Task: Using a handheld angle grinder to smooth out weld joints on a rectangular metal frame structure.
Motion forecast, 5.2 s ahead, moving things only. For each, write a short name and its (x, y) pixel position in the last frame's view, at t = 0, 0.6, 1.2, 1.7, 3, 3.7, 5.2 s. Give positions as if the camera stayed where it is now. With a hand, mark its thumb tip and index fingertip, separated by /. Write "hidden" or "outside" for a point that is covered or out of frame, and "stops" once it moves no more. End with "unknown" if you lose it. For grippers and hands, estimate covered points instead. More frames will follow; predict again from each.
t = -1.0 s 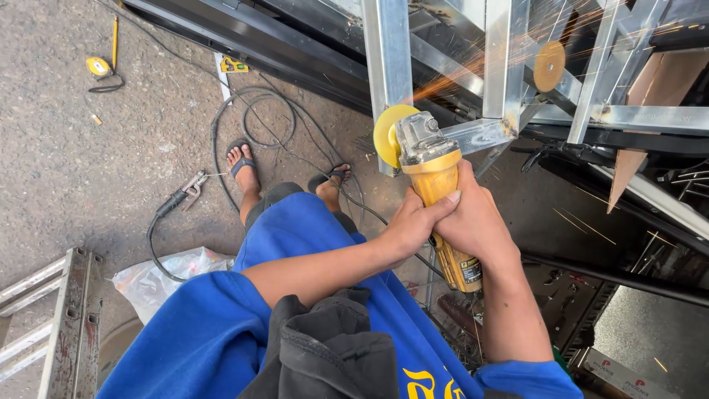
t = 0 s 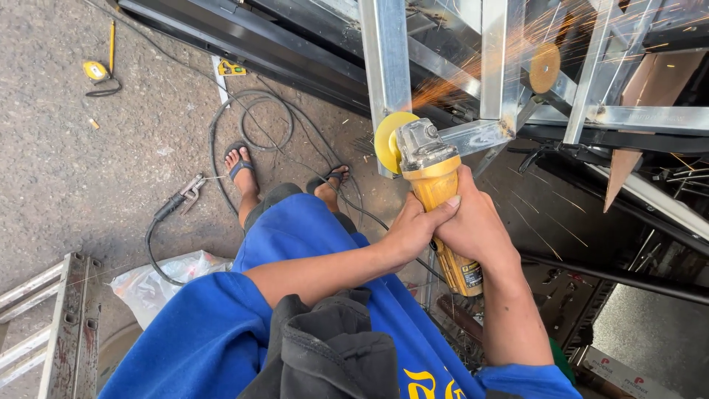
right hand: (429, 215)/(442, 174) (432, 202)/(438, 170) (431, 209)/(440, 172) (431, 207)/(439, 175) (444, 213)/(450, 178) (443, 198)/(451, 167) (418, 191)/(452, 152)

